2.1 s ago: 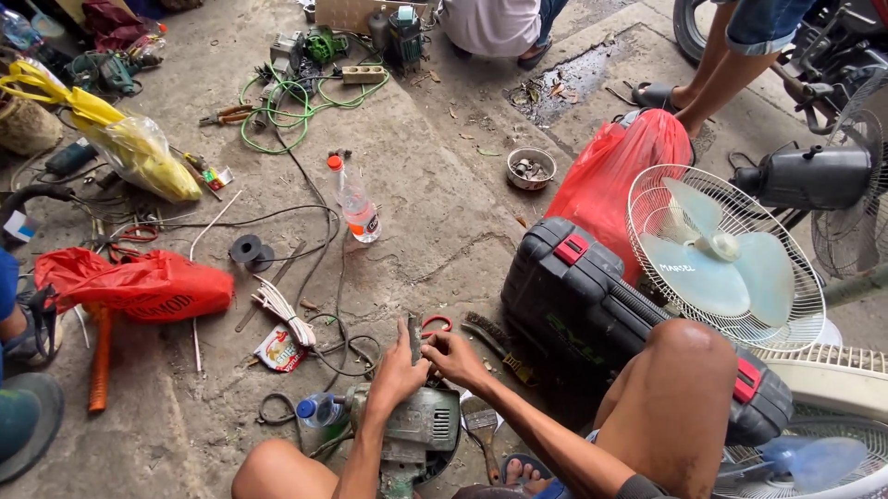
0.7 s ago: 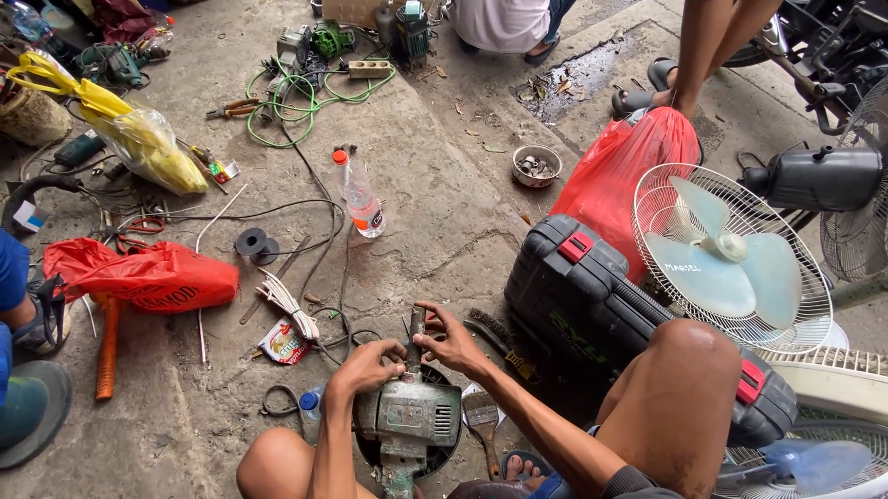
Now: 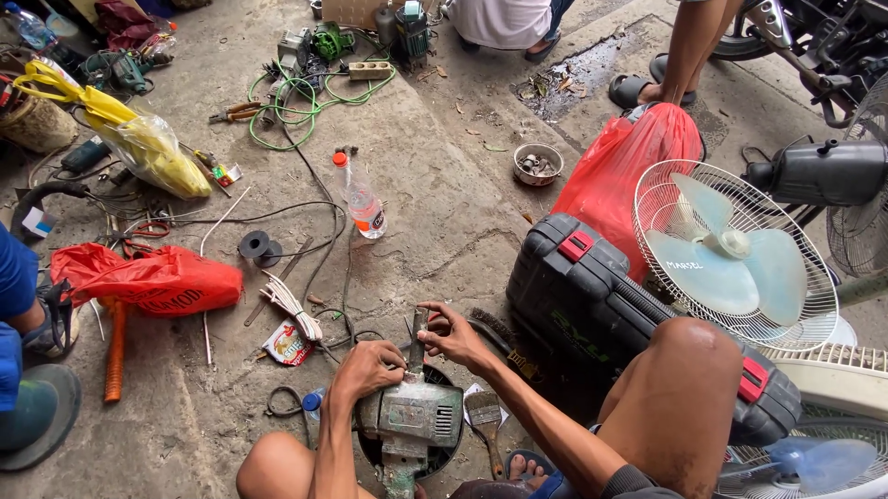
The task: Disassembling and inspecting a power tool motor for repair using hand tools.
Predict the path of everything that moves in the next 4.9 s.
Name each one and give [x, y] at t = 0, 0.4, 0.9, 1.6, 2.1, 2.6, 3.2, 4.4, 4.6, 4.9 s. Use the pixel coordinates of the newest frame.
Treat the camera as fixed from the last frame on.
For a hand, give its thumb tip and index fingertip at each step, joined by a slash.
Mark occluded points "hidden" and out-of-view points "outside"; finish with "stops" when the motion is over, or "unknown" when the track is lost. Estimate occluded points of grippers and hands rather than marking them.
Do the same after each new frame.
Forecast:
left hand: [404, 373]/[405, 369] [404, 371]/[404, 371] [387, 352]/[390, 351] [440, 346]/[417, 324] [438, 351]/[421, 324] [433, 348]/[417, 321] [431, 346]/[417, 320] [436, 350]/[421, 322] stops
right hand: [415, 331]/[418, 301] [414, 331]/[417, 301] [414, 334]/[418, 304] [430, 317]/[425, 300] [433, 318]/[430, 301] [430, 319]/[427, 327] [428, 315]/[428, 331] [432, 322]/[439, 319] stops

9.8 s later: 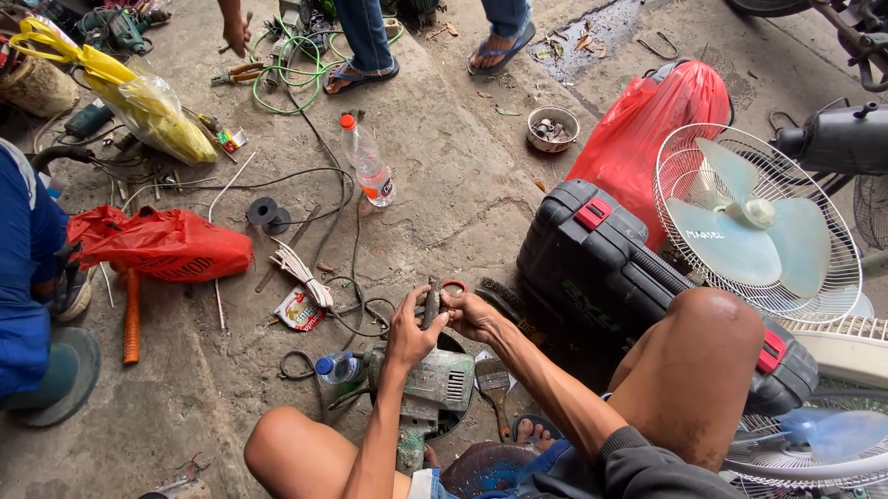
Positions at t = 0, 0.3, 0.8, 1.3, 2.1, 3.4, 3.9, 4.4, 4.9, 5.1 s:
right hand: [442, 293]/[439, 295] [441, 292]/[438, 295] [437, 293]/[438, 283] [439, 295]/[442, 297] [441, 291]/[442, 300] [435, 284]/[442, 288] [440, 287]/[443, 294] [446, 285]/[446, 280] stops

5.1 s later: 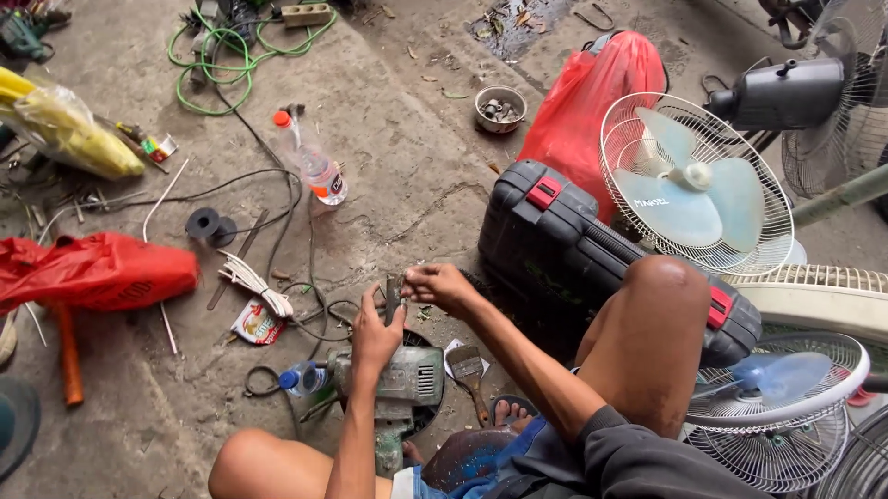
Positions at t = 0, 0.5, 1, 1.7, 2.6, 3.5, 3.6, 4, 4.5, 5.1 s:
gray-green electric drill with side handle: [398, 376] [397, 378] [394, 377] [387, 384] [380, 417] [384, 396] stops
left hand: [402, 307]/[378, 286] [407, 312]/[399, 305] [420, 321]/[414, 295] [422, 340]/[417, 308] [424, 394]/[403, 376] [412, 366]/[393, 360] stops
right hand: [406, 274]/[407, 273] [428, 283]/[411, 268] [429, 294]/[422, 299] [427, 307]/[432, 309] [460, 356]/[460, 349] [436, 323]/[430, 322] [436, 322]/[432, 320] [404, 308]/[436, 315] [406, 301]/[432, 318] [402, 309]/[426, 322]

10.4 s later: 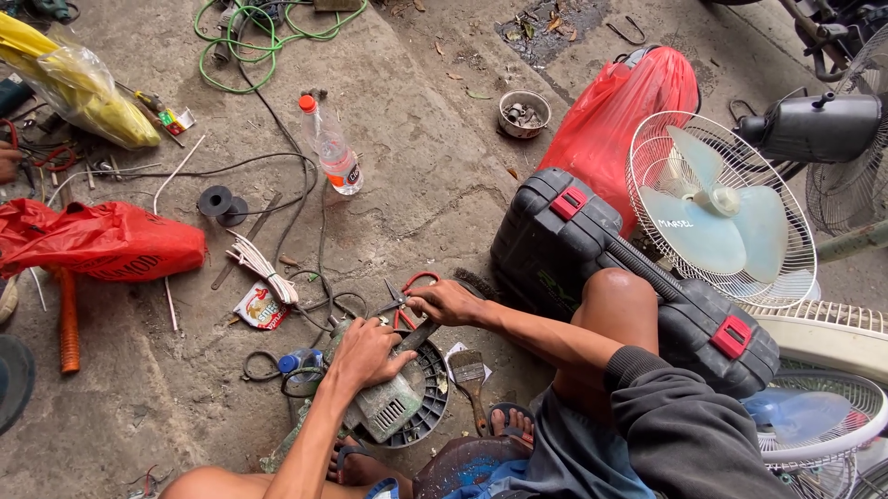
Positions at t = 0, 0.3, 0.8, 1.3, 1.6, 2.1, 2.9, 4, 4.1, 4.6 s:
right hand: [407, 301]/[420, 314] [411, 301]/[425, 313] [409, 298]/[425, 311] [411, 293]/[425, 310] [407, 287]/[417, 303] [444, 291]/[448, 288] [425, 314]/[428, 322] stops

